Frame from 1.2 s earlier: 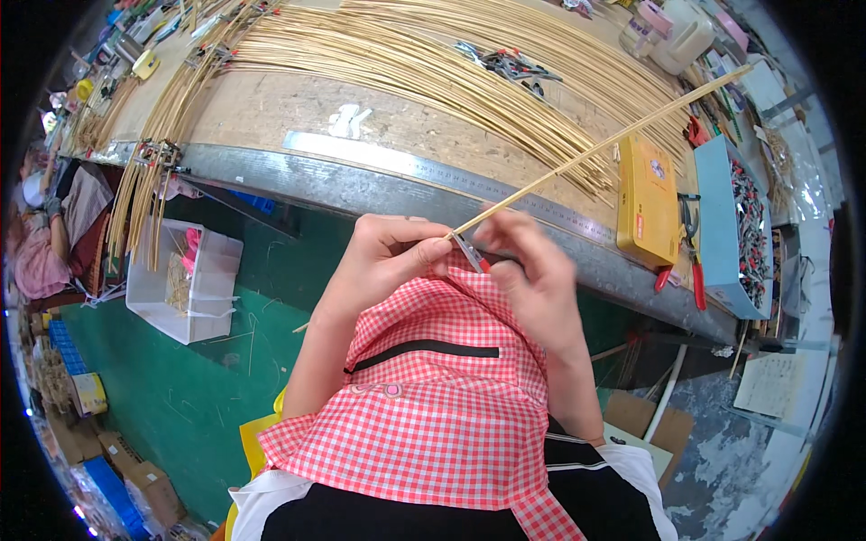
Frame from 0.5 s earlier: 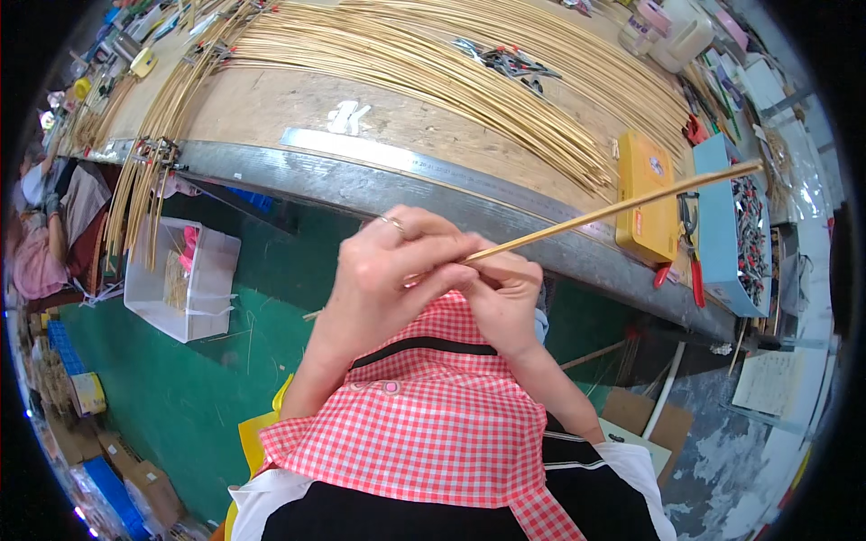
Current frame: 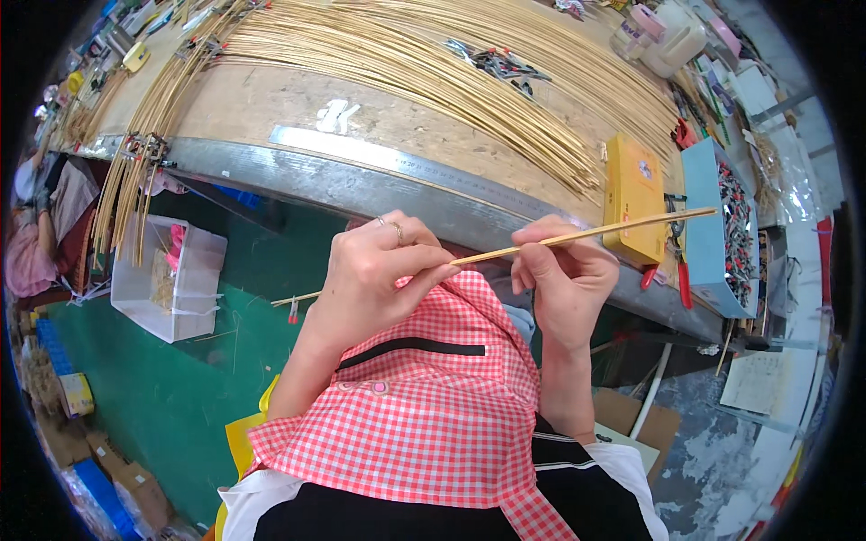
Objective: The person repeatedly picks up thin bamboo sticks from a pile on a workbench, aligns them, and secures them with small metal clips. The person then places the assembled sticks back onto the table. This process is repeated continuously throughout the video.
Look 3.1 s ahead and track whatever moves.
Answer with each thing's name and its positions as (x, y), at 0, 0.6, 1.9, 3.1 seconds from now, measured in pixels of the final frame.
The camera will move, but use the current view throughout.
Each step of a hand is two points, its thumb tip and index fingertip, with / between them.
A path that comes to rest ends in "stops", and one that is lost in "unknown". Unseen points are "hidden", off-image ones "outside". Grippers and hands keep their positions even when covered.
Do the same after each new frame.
thin bundle of bamboo sticks: (487, 256) (451, 226) (434, 221) (468, 265)
small metal clip with red tips: (294, 311) (281, 304) (267, 312) (316, 296)
small metal clip with red tips: hidden hidden (446, 238) (557, 284)
left hand: (444, 271)/(442, 257) (414, 241)/(416, 249) (424, 226)/(420, 226) (269, 182)/(277, 172)
right hand: (518, 248)/(517, 234) (484, 183)/(476, 175) (449, 252)/(439, 224) (714, 253)/(702, 240)

